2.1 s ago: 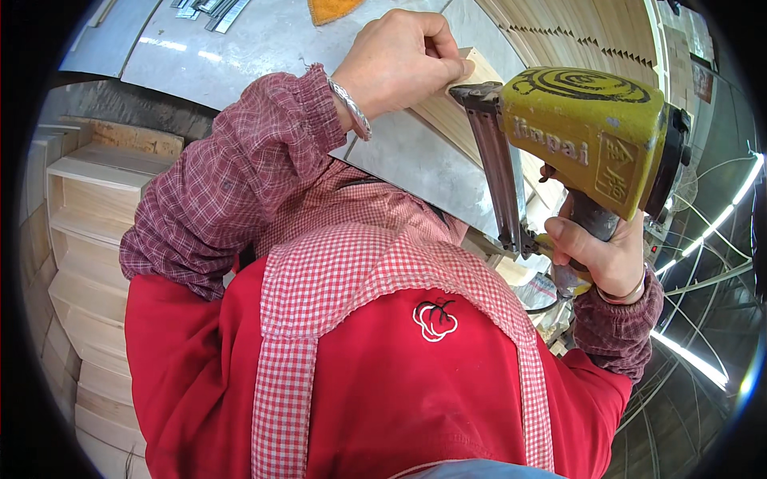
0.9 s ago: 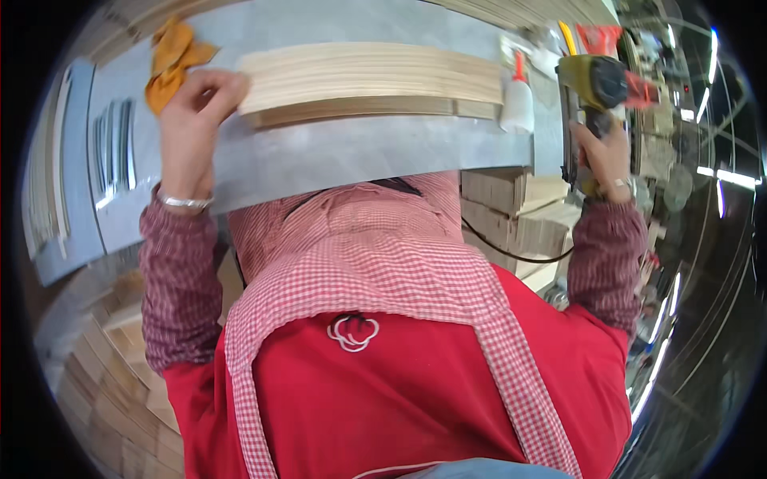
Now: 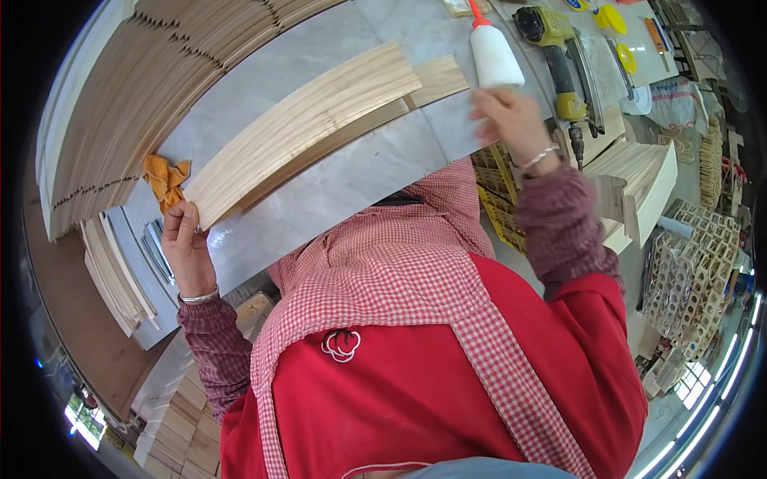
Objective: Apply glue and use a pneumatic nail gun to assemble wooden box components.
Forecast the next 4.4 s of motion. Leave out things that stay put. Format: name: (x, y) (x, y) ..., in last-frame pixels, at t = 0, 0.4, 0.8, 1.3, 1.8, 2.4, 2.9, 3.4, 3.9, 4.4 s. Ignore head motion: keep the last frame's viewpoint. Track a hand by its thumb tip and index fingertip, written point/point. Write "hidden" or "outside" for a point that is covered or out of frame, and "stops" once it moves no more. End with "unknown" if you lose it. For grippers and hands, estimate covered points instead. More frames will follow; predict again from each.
rectangular wooden box frame: (300, 129) (294, 124) (293, 132) (289, 134) (335, 109) (347, 128) stops
short wooden end piece: (439, 80) (432, 66) (439, 79) (426, 76) (403, 85) (387, 104) stops
left hand: (186, 209)/(186, 204) (188, 212)/(189, 207) (183, 214)/(185, 208) (182, 214)/(179, 204) (394, 139)/(362, 57) (401, 141)/(375, 75) (394, 144)/(376, 76) (390, 143)/(375, 78) (388, 140)/(377, 78) (384, 139)/(378, 77)
right hand: (474, 94)/(473, 100) (439, 73)/(440, 84) (442, 84)/(443, 86) (422, 96)/(430, 78) (406, 116)/(405, 67) (399, 137)/(386, 77) (397, 132)/(378, 78) (392, 132)/(381, 92) (391, 132)/(380, 88) (393, 140)/(372, 85)

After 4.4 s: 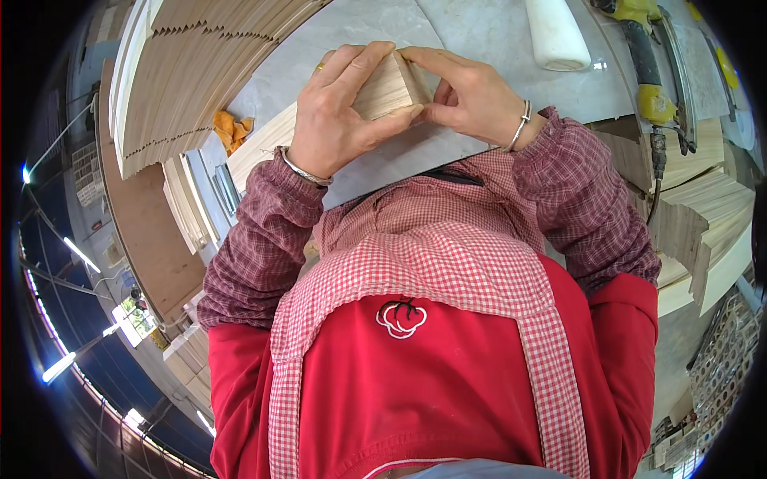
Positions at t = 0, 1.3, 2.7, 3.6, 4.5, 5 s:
yellow pneumatic nail gun: (636, 32) (636, 32) outside (527, 30) outside hidden
rectangular wooden box frame: (374, 96) (291, 131) (301, 129) (299, 129) (288, 132) (213, 154)
short wooden end piece: (412, 79) (413, 83) hidden hidden hidden (234, 80)
left hand: (408, 111)/(394, 46) (420, 109)/(396, 53) (429, 98)/(402, 50) (430, 97)/(403, 49) (426, 104)/(386, 44) (210, 197)/(176, 134)
right hand: (431, 111)/(401, 53) (466, 96)/(451, 42) (551, 67)/outside (559, 101)/(523, 38) (655, 46)/(663, 23) unknown

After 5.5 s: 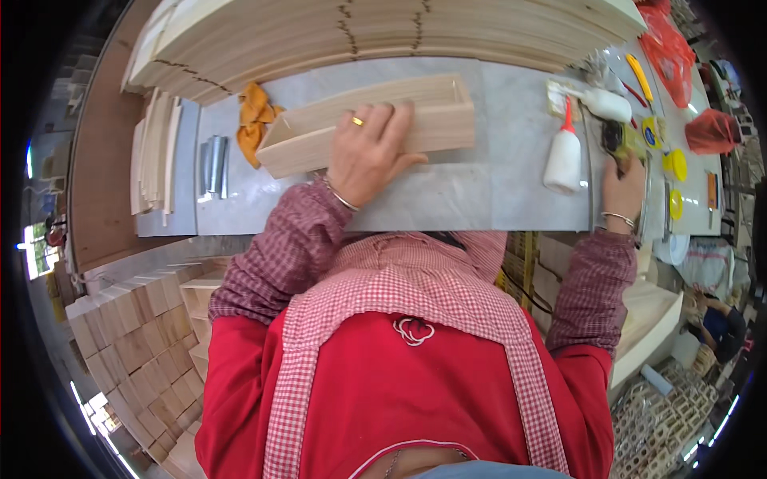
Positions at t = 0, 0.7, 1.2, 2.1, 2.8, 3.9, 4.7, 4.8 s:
yellow pneumatic nail gun: (620, 144) (602, 141) stops
rectangular wooden box frame: (366, 122) (389, 145) (403, 136) stops
short wooden end piece: (463, 105) (450, 141) (479, 130) (472, 131) stops
white glue bottle with red nozzle: (563, 158) (563, 158) (563, 158) (559, 146) (478, 118) (472, 76) (522, 84) (535, 88)
left hand: (416, 145)/(406, 105) (285, 187)/(287, 174) (302, 169)/(308, 157) unknown
right hand: (610, 160)/(624, 153) (502, 154)/(496, 146) (513, 163)/(518, 151) (606, 192)/(616, 173) (443, 107)/(447, 91) (420, 63)/(434, 49) (492, 65)/(501, 53) (510, 71)/(518, 58)

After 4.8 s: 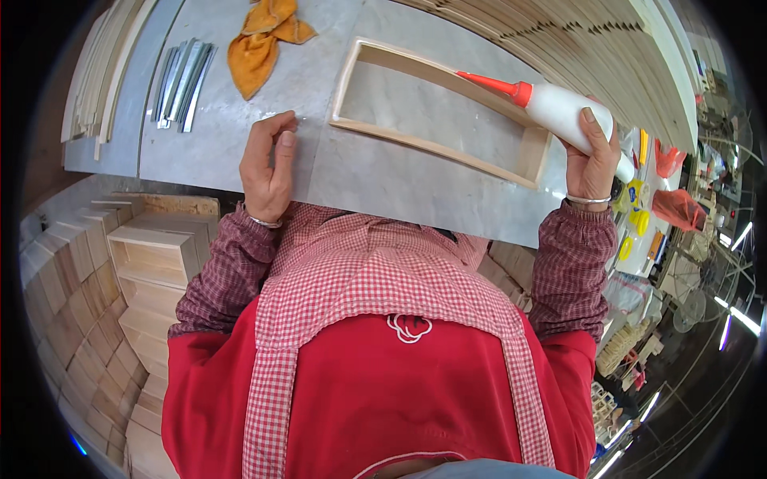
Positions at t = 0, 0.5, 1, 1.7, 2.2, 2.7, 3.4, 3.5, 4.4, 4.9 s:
white glue bottle with red nozzle: (566, 114) (602, 166) (605, 187) (588, 229) (491, 138) (525, 165) (586, 236) (587, 239) (580, 207) (581, 209)
flat wooden panel: hidden hidden hidden hidden hidden hidden hidden hidden (591, 352) (581, 338)
left hand: (290, 136)/(293, 117) (282, 134)/(287, 115) (280, 132)/(284, 112) (283, 129)/(284, 112) (297, 134)/(296, 114) (299, 133)/(297, 113) (290, 127)/(290, 109) (290, 127)/(289, 108) (276, 122)/(277, 104) unknown
right hand: (585, 114)/(589, 99) (618, 168)/(621, 157) (618, 190)/(623, 180) (600, 232)/(604, 214) (521, 135)/(524, 107) (549, 162)/(559, 138) (598, 239)/(606, 227) (600, 242)/(606, 230) (591, 221)/(601, 232) (565, 335)/(565, 352)

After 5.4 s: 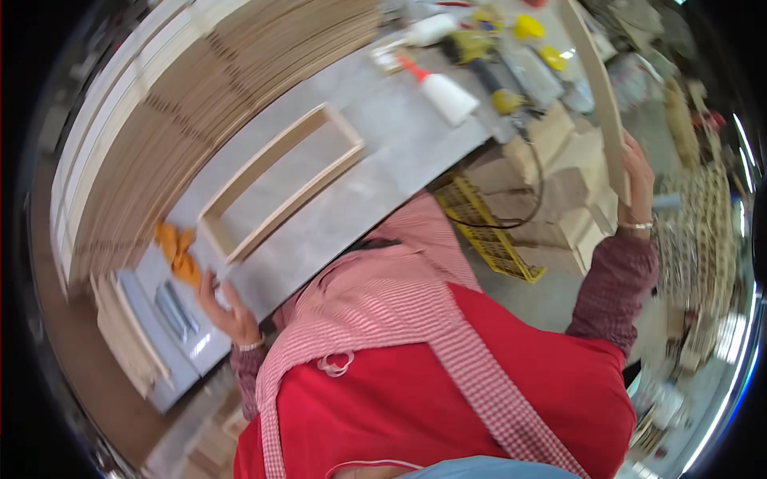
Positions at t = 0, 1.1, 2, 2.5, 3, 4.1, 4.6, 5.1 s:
flat wooden panel: (599, 96) (268, 184) (288, 164) (290, 162) (291, 160) (296, 158) (296, 156) (262, 182)
left hand: (225, 286)/(209, 274) (294, 223)/(269, 156) (309, 200)/(291, 146) (311, 202)/(293, 146) (307, 202)/(291, 147) (329, 184)/(313, 125) (338, 173)/(319, 120) (341, 165)/(311, 119)
right hand: (610, 143)/(602, 131) (371, 148)/(362, 126) (365, 157)/(360, 148) (368, 160)/(361, 150) (365, 164)/(359, 152) (360, 167)/(355, 145) (371, 166)/(364, 148) (489, 82)/(500, 62)

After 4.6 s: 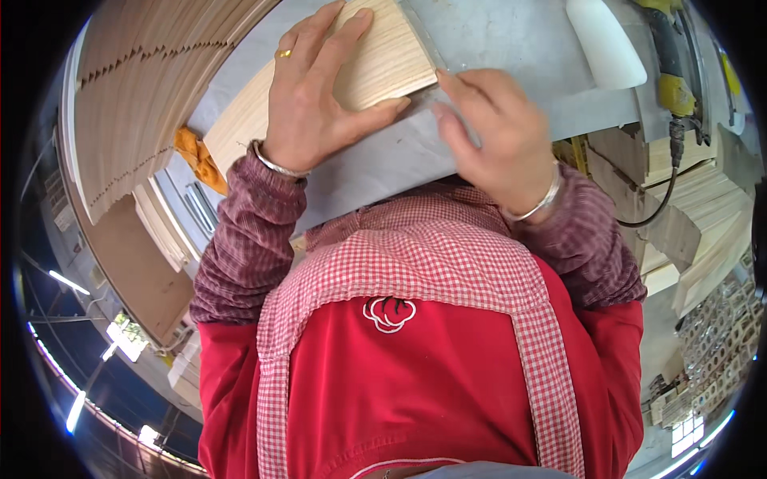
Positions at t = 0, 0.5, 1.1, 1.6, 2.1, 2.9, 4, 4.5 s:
yellow pneumatic nail gun: (662, 26) outside hidden outside outside outside (557, 12) (530, 7)
rectangular wooden box frame: (419, 91) (419, 91) hidden hidden hidden hidden hidden (343, 99)
flat wooden panel: (330, 72) (291, 99) (299, 94) (306, 95) (302, 95) (301, 91) (295, 87) (286, 86)
left hand: (403, 98)/(380, 13) (410, 89)/(369, 6) (405, 72)/(376, 3) (410, 75)/(376, 5) (409, 77)/(374, 6) (408, 73)/(375, 6) (403, 65)/outside (338, 101)/(287, 36)
right hand: (459, 102)/(454, 74) (662, 46)/(683, 34) outside outside outside (578, 63)/(562, 9) (562, 118)/(562, 91) (542, 107)/(542, 84)

